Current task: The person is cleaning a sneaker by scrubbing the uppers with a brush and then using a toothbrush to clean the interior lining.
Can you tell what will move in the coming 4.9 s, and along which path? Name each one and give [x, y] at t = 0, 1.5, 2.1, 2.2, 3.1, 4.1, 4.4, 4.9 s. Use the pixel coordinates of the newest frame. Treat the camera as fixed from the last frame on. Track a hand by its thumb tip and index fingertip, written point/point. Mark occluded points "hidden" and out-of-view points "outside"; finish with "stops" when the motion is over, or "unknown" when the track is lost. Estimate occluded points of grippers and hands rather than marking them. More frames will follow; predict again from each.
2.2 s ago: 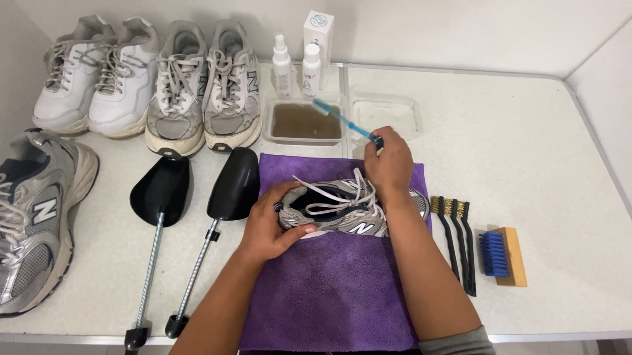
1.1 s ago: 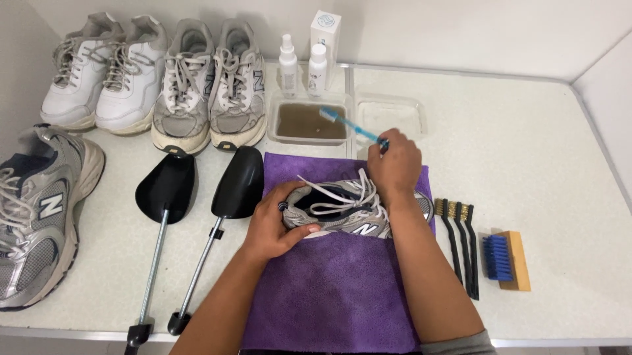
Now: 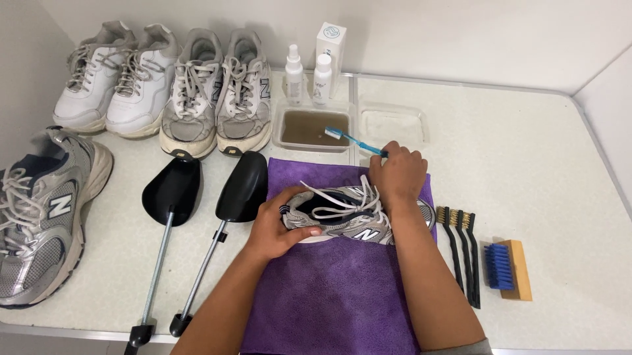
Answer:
grey New Balance sneaker: [353, 216] [340, 206] [328, 178] [328, 179] [335, 187] [342, 213] stops
blue toothbrush: [361, 144] [386, 123] [362, 175] [361, 176] [404, 163] [388, 150] [373, 154] [370, 155]
left hand: [320, 230]/[309, 192] [306, 202]/[294, 188] [285, 183]/[276, 185] [286, 184]/[277, 186] [290, 191]/[278, 181] [310, 224]/[295, 192] stops
right hand: [379, 158]/[386, 157] [395, 130]/[398, 143] [373, 171]/[387, 178] [372, 172]/[386, 179] [424, 167]/[415, 180] [407, 166]/[405, 173] [398, 173]/[395, 168] [396, 173]/[392, 167]

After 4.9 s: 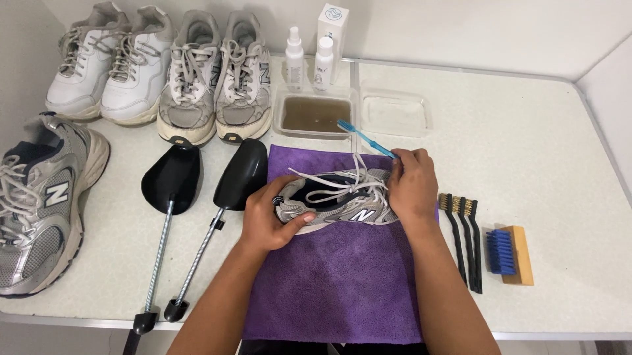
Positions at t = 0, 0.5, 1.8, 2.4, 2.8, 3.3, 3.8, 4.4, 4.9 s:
grey New Balance sneaker: [346, 201] [346, 201] [343, 188] [345, 186] stops
blue toothbrush: [372, 142] [374, 141] [361, 189] [339, 211] [340, 192] [330, 187] [352, 198] [387, 179] [353, 193]
left hand: [314, 212]/[298, 178] [313, 210]/[298, 178] [320, 218]/[299, 179] [313, 224]/[299, 180] [324, 223]/[302, 182] [324, 226]/[299, 188] [324, 223]/[303, 181] [324, 224]/[302, 182] [321, 215]/[300, 178]
right hand: [398, 160]/[394, 154] [399, 160]/[395, 152] [344, 207]/[358, 174] [349, 209]/[356, 183] [345, 202]/[355, 187] [346, 203]/[358, 196] [358, 184]/[366, 193] [359, 185]/[370, 196] [351, 185]/[369, 178]

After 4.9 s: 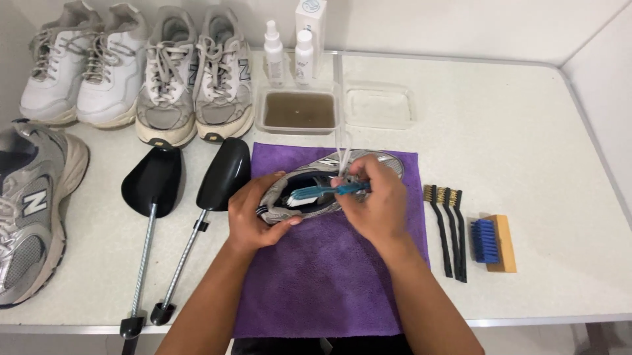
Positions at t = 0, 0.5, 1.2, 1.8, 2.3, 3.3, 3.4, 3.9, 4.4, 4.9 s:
grey New Balance sneaker: [329, 181] [326, 178] [325, 180] [341, 171] [341, 175] [341, 171] stops
blue toothbrush: [336, 189] [332, 192] [327, 208] [336, 237] [327, 234] [309, 169] [310, 169] [291, 211] [294, 210] [317, 197]
left hand: [304, 213]/[282, 176] [297, 215]/[273, 176] [299, 224]/[279, 182] [307, 226]/[296, 174] [299, 209]/[290, 166] [295, 204]/[291, 168] [296, 202]/[292, 167] [293, 196]/[286, 159] stops
right hand: [333, 181]/[351, 174] [333, 176]/[354, 171] [323, 185]/[344, 166] [335, 180]/[343, 174] [321, 181]/[331, 178] [323, 187]/[345, 165] [323, 189]/[343, 165] [323, 187]/[323, 183] [316, 189]/[327, 187] [325, 185]/[344, 176]

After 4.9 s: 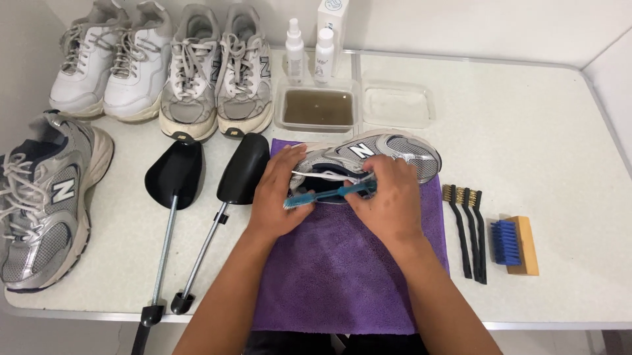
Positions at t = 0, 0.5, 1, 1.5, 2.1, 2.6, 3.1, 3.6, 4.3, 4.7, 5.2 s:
grey New Balance sneaker: [361, 165] [361, 165] [361, 164] [360, 163] [358, 162] [359, 168] [367, 176] stops
blue toothbrush: [336, 192] [343, 221] [364, 220] [316, 205] [315, 200] [337, 211] [359, 223] [345, 226] [333, 230] [326, 233] [321, 230]
left hand: [316, 192]/[306, 155] [312, 190]/[305, 155] [311, 190]/[305, 155] [312, 190]/[305, 155] [319, 192]/[304, 156] [310, 196]/[307, 157] [324, 204]/[316, 170] [321, 203]/[314, 160] [323, 200]/[319, 164] [313, 193]/[320, 163] [312, 192]/[320, 164]
right hand: [344, 181]/[364, 172] [359, 177]/[363, 181] [365, 169]/[374, 180] [343, 177]/[355, 188] [346, 182]/[352, 182] [362, 231]/[354, 219] [382, 243]/[378, 235] [365, 251]/[360, 244] [347, 254]/[341, 242] [336, 251]/[323, 241] [330, 246]/[316, 242]

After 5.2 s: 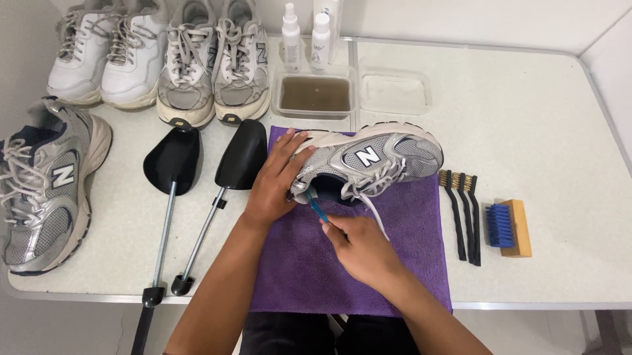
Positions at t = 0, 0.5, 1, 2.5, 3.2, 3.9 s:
blue toothbrush: [319, 212] [317, 210] [312, 208] [345, 212] [357, 212] [358, 216]
left hand: [309, 176]/[317, 147] [310, 179]/[315, 145] [306, 184]/[315, 146] [320, 189]/[312, 147] [313, 185]/[310, 146] [328, 197]/[317, 153]
right hand: [327, 228]/[314, 224] [324, 222]/[313, 226] [319, 221]/[312, 235] [350, 206]/[334, 210] [367, 220]/[343, 227] [356, 208]/[334, 211]

